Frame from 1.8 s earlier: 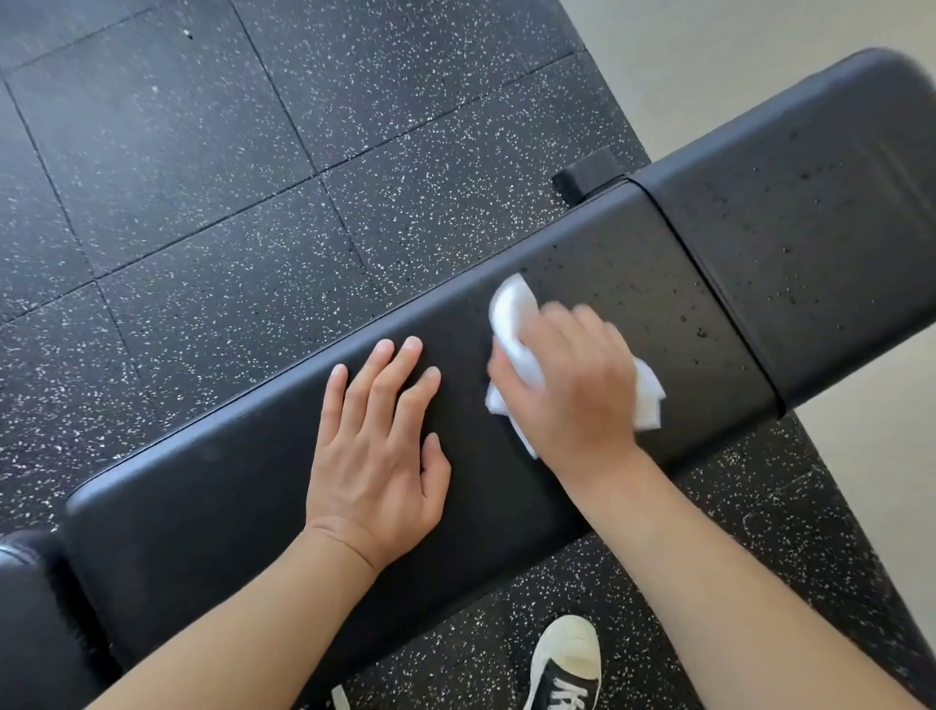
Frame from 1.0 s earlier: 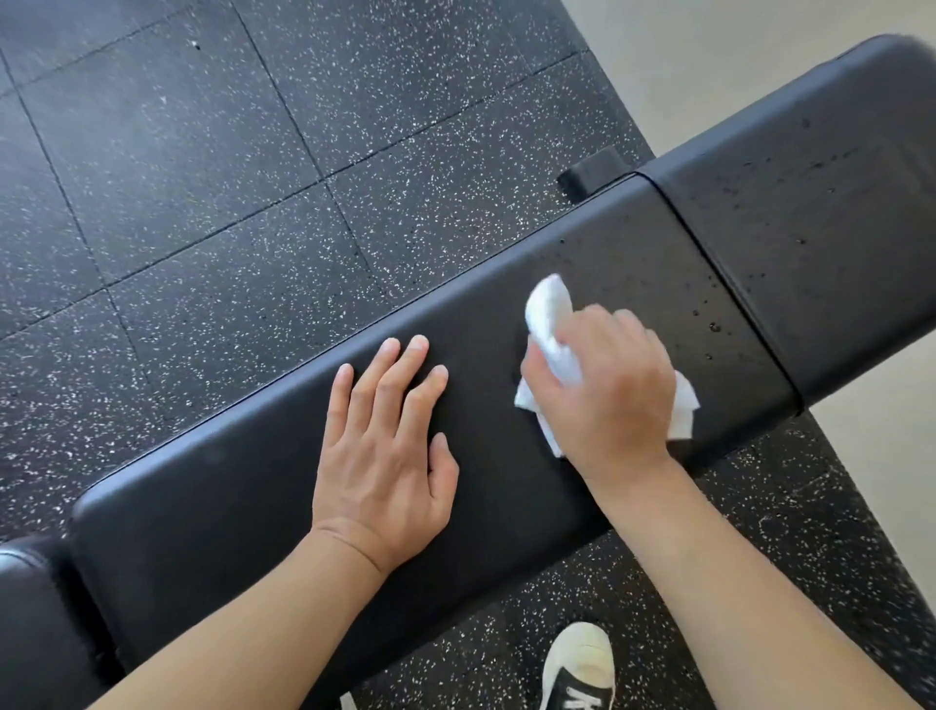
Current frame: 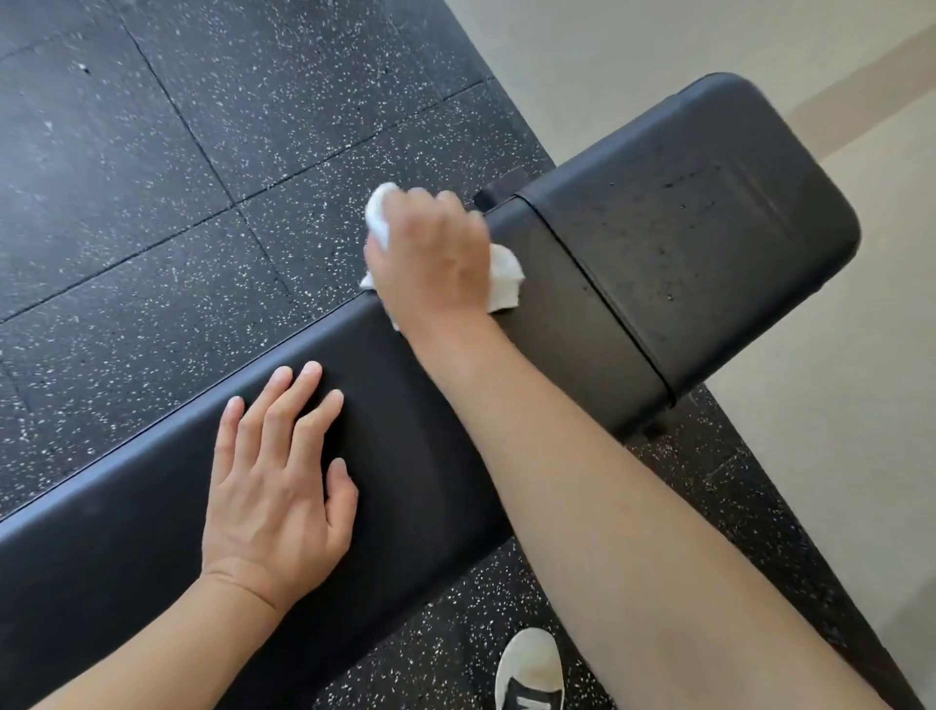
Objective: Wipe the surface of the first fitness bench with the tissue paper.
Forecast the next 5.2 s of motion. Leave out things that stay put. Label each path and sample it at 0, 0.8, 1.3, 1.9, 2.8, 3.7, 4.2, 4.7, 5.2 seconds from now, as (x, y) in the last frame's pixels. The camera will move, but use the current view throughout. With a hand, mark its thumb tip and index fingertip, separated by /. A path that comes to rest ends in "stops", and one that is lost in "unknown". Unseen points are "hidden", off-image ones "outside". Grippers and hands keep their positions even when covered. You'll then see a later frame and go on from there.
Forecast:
white tissue paper: (417, 256) (491, 225) (614, 314) (445, 420) (37, 574) (207, 581) outside (109, 455) (163, 419)
left hand: (334, 460)/(328, 397) (337, 457)/(331, 395) (338, 457)/(332, 395) (338, 459)/(335, 394) outside/(65, 658) outside/(29, 663) outside outside outside
right hand: (385, 226)/(391, 220) (458, 186)/(469, 185) (599, 279)/(619, 311) (419, 403)/(447, 408) (11, 573)/(34, 567) (218, 579)/(210, 563) outside (67, 429)/(108, 443) (114, 397)/(163, 412)

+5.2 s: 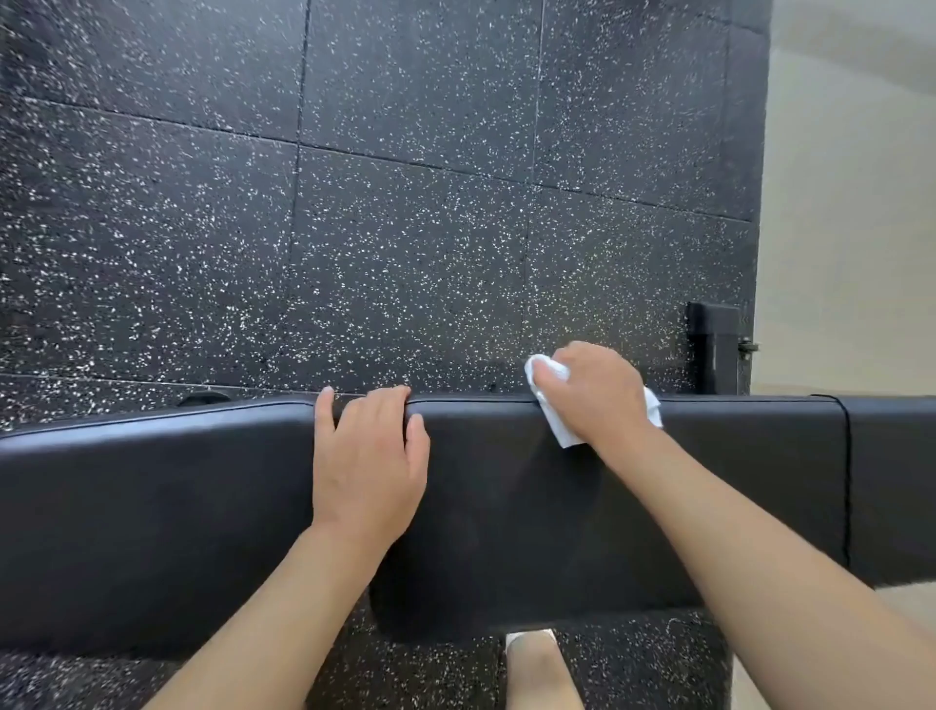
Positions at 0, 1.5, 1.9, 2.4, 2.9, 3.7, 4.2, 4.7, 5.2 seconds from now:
white tissue paper: (570, 398) (773, 405) (728, 458) (766, 546) (752, 606) (820, 602) (794, 617) (762, 621) (770, 603)
left hand: (408, 418)/(400, 400) (640, 391)/(616, 403) (657, 397)/(630, 413) (623, 491)/(649, 438) (731, 550)/(767, 540) (735, 547)/(785, 542) (736, 547)/(783, 540) (738, 548)/(781, 539) (744, 550)/(787, 546)
right hand: (543, 359)/(569, 391) (762, 373)/(770, 396) (719, 452)/(734, 455) (768, 530)/(763, 545) (762, 600)/(754, 599) (838, 605)/(816, 604) (811, 617)/(790, 614) (773, 616)/(759, 620) (790, 615)/(764, 611)

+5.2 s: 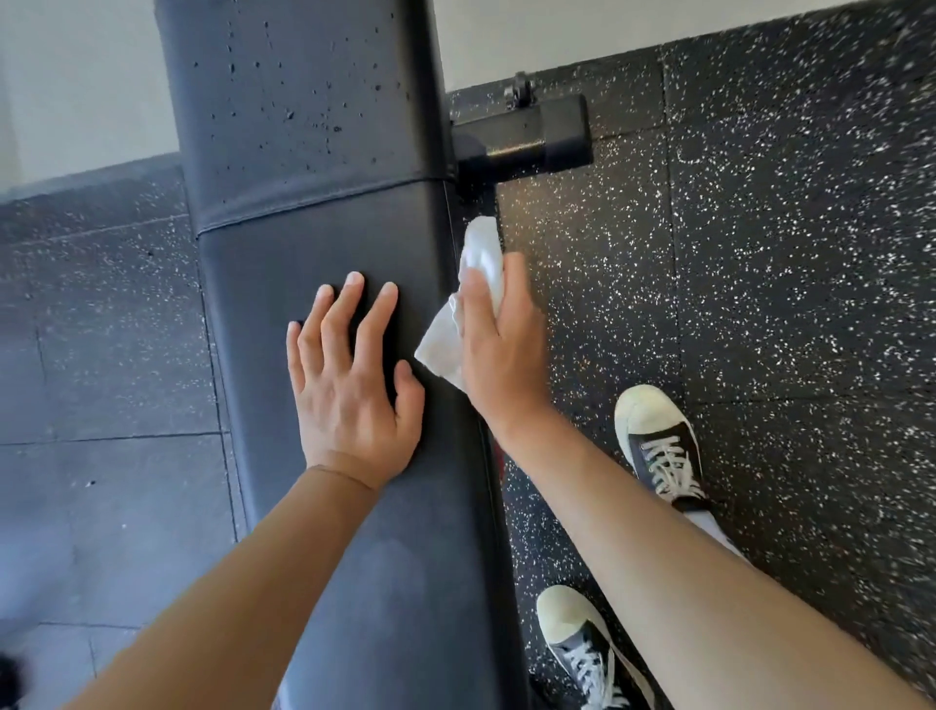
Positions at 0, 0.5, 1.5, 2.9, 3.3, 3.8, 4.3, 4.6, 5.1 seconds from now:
white tissue paper: (468, 303) (469, 311) (512, 600) (411, 486) (433, 578) (313, 664) (303, 418) (328, 554) (324, 435)
left hand: (396, 364)/(384, 291) (387, 627)/(374, 559) (383, 629)/(366, 560) (386, 631)/(368, 563) (381, 640)/(353, 580) outside/(325, 688) (349, 673)/(320, 655) (308, 649)/(293, 619) (284, 516)/(262, 489)
right hand: (478, 271)/(485, 300) (476, 286)/(484, 303) (520, 575)/(521, 583) (399, 485)/(407, 470) (437, 587)/(431, 561) (323, 652)/(309, 646) (308, 433)/(295, 407) (342, 555)/(305, 540) (328, 438)/(304, 416)

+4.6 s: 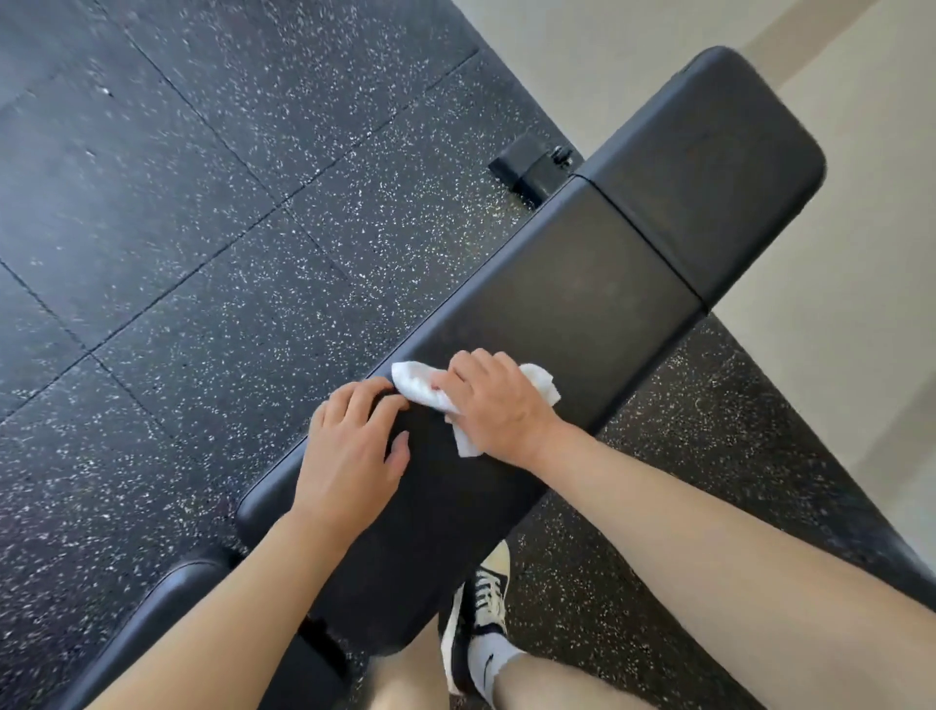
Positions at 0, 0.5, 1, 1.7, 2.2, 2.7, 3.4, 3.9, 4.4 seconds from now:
white tissue paper: (453, 398) (527, 341) (611, 310) (697, 275) (667, 225) (627, 147) (660, 152) (725, 237) (649, 122)
left hand: (399, 436)/(396, 409) (460, 352)/(467, 325) (542, 261)/(542, 235) (600, 198)/(566, 172) stops
right hand: (456, 407)/(453, 377) (528, 345)/(528, 319) (605, 314)/(605, 292) (684, 284)/(696, 260) (669, 221)/(666, 215) (628, 138)/(619, 139) (650, 146)/(657, 142) (722, 231)/(722, 219) (647, 112)/(643, 103)

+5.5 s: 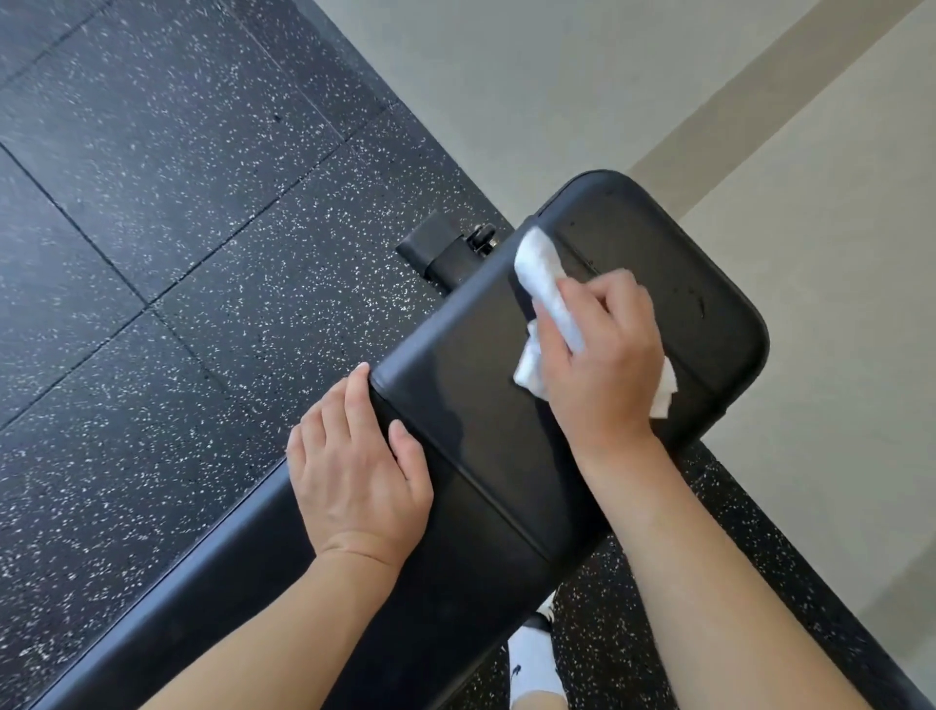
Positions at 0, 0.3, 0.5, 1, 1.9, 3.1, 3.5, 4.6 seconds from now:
white tissue paper: (566, 319) (423, 326) (475, 287) (411, 325) (571, 342) (700, 414) (612, 531) (644, 461)
left hand: (390, 426)/(353, 374) (389, 425)/(353, 373) (390, 425)/(352, 372) (389, 422)/(349, 377) (393, 426)/(349, 374) (538, 400)/(576, 344) (534, 401)/(570, 345) (533, 400)/(567, 346)
right hand: (557, 304)/(562, 300) (404, 306)/(404, 311) (442, 268)/(475, 274) (373, 303)/(403, 316) (557, 333)/(571, 319) (710, 415)/(717, 404) (613, 524)/(628, 514) (646, 463)/(656, 454)

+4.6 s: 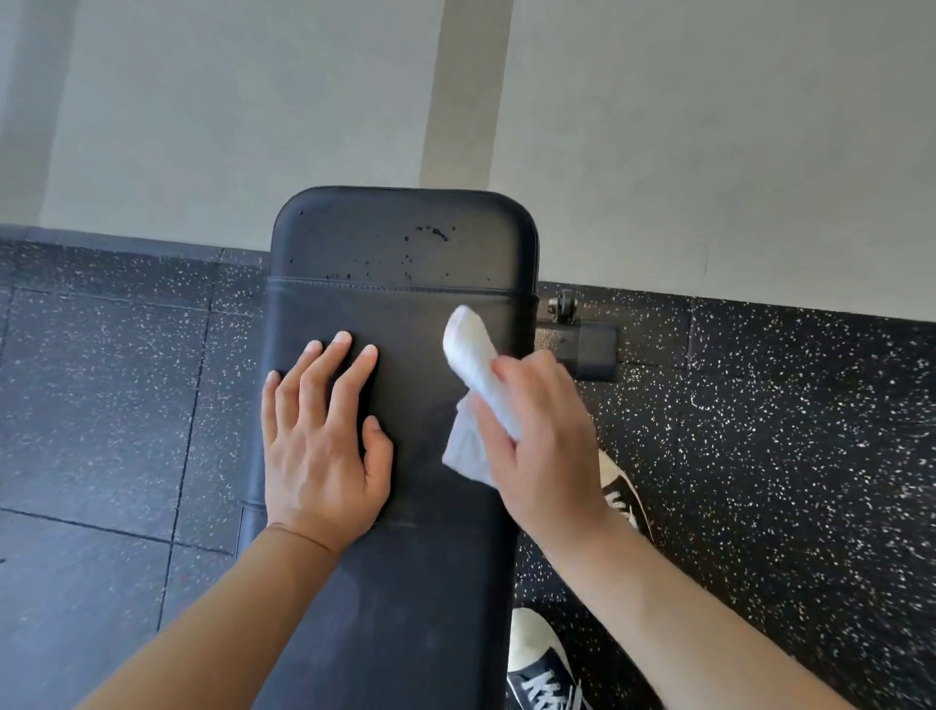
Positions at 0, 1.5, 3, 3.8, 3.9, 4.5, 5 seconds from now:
white tissue paper: (487, 392) (408, 486) (485, 361) (380, 239) (293, 242) (427, 243) (301, 214)
left hand: (366, 417)/(362, 352) (286, 528)/(241, 473) (277, 526)/(238, 462) (240, 340)/(283, 368) stops
right hand: (487, 394)/(495, 377) (395, 483)/(396, 465) (477, 358)/(486, 335) (358, 248)/(370, 222) (270, 251)/(275, 222) (408, 233)/(426, 224) (276, 219)/(283, 198)

